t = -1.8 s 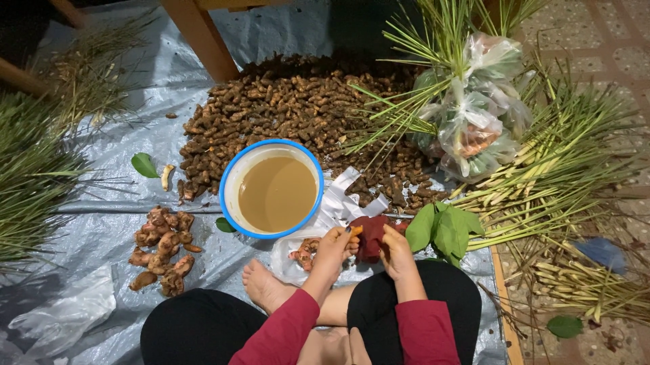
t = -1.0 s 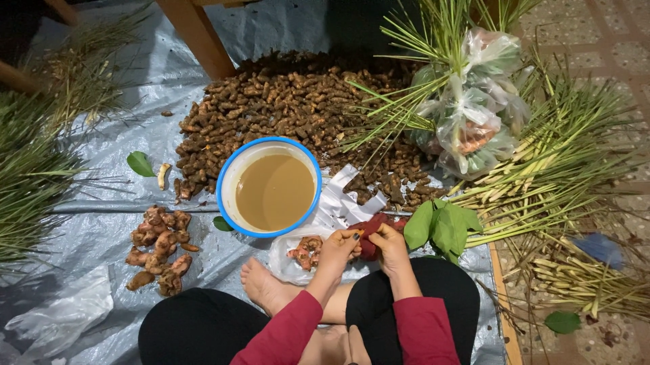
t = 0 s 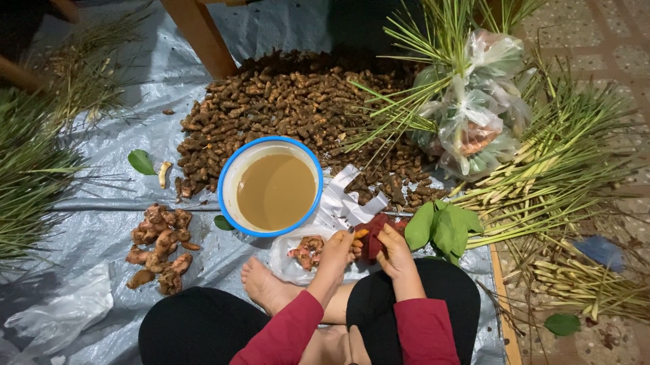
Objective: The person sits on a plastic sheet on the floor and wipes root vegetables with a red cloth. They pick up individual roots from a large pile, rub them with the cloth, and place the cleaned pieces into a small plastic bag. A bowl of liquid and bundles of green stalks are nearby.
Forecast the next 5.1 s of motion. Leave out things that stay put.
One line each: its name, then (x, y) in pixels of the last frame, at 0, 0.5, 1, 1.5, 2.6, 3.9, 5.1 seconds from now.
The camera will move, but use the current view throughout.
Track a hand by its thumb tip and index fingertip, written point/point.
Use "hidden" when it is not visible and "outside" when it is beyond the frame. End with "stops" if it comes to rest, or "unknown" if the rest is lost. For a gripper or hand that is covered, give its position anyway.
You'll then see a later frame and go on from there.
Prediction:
right hand: (374, 228)/(371, 223) (365, 237)/(364, 227) (372, 230)/(370, 231) (378, 229)/(376, 224) (381, 228)/(381, 222) (362, 235)/(366, 226) (366, 233)/(366, 230)

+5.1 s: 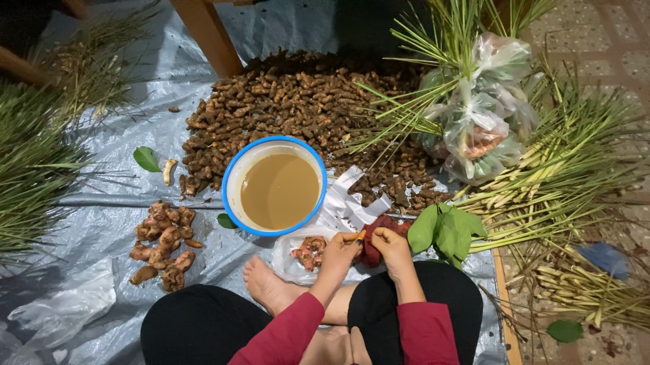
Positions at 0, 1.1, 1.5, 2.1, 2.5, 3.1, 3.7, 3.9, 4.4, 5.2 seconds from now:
dark red cloth: (377, 235) (385, 237) (383, 240) (379, 243) (377, 243) (389, 221) (399, 224) (399, 225) (392, 228) (438, 221)
slim orange turmeric root: (357, 236) (309, 253) (310, 256) (309, 259) (310, 262) (317, 267) stops
left hand: (360, 241)/(358, 236) (312, 259)/(311, 253) (311, 262)/(308, 252) (308, 265)/(309, 252) (315, 263)/(320, 255) (382, 244)/(381, 231) (397, 257)/(398, 256) (401, 262)/(403, 261) (390, 255)/(393, 251) (388, 244)/(396, 234)
right hand: (370, 235)/(370, 232) (402, 230)/(402, 228) (400, 226)/(401, 223) (397, 229)/(390, 225) (388, 226)/(390, 221) (395, 227)/(401, 214) (405, 226)/(413, 209) (406, 227)/(412, 209) (399, 223)/(395, 224) (477, 211)/(459, 204)

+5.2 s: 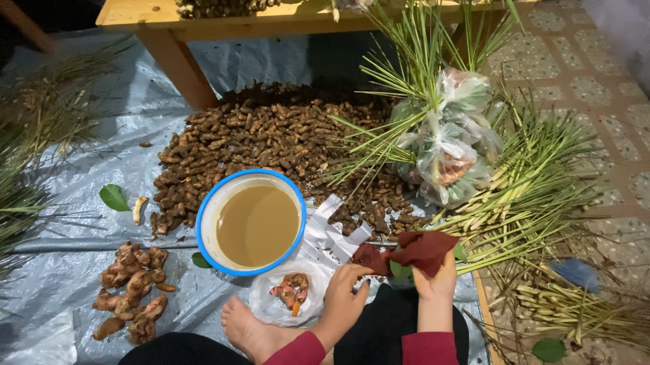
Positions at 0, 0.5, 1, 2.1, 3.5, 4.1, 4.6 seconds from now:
dark red cloth: (414, 251) (404, 241) (380, 253) (392, 244) (390, 258) (377, 264) (362, 266)
small brown turmeric root: hidden hidden hidden hidden (360, 255) (355, 270) (347, 271)
left hand: (364, 282)/(372, 271) (361, 252)/(367, 241) (372, 232)/(376, 208) (380, 213)/(384, 207) (362, 254)/(360, 250) (352, 271)/(349, 266) (348, 269)/(345, 267)
right hand: (450, 241)/(433, 233) (432, 228)/(428, 226) (391, 234)/(392, 223) (412, 231)/(412, 223) (407, 247)/(402, 240) (382, 260)/(381, 246) (359, 272)/(359, 260)

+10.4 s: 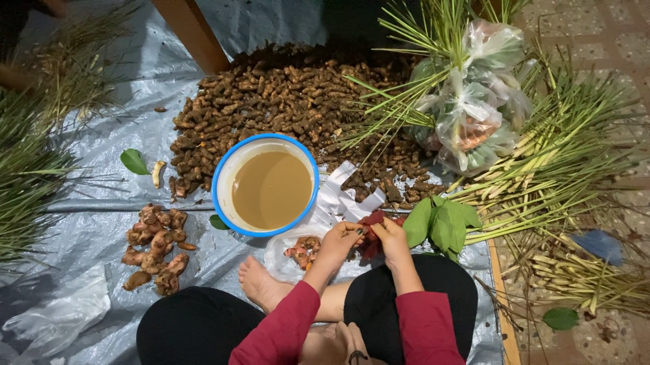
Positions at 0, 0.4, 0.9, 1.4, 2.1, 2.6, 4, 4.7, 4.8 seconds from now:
right hand: (371, 224)/(370, 217) (379, 224)/(378, 214) (379, 230)/(377, 216) (377, 229)/(374, 218) (369, 224)/(371, 220) (383, 220)/(382, 214) (367, 229)/(371, 212) (364, 231)/(365, 232) (365, 229)/(364, 231)

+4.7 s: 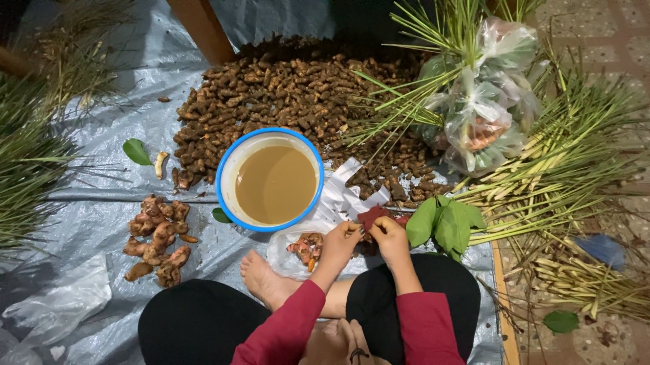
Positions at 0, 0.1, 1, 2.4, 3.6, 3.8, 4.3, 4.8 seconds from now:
dark red cloth: (373, 218) (372, 219) (366, 239) (355, 244) (359, 246) (358, 245) (359, 244) (366, 239)
small brown turmeric root: (363, 230) (362, 231) (338, 247) (334, 246) (338, 239) (341, 243) (342, 249) (346, 256)
left hand: (361, 230)/(361, 229) (360, 230)/(360, 229) (337, 244)/(340, 240) (334, 249)/(336, 243) (340, 246)/(340, 233) (340, 244)/(343, 238) (345, 247)/(346, 243) (344, 255)/(346, 246)
right hand: (369, 228)/(370, 229) (370, 226)/(370, 229) (374, 237)/(372, 234) (347, 251)/(344, 247) (365, 242)/(367, 234) (358, 244)/(361, 232) (348, 247)/(347, 244) (363, 239)/(357, 240)

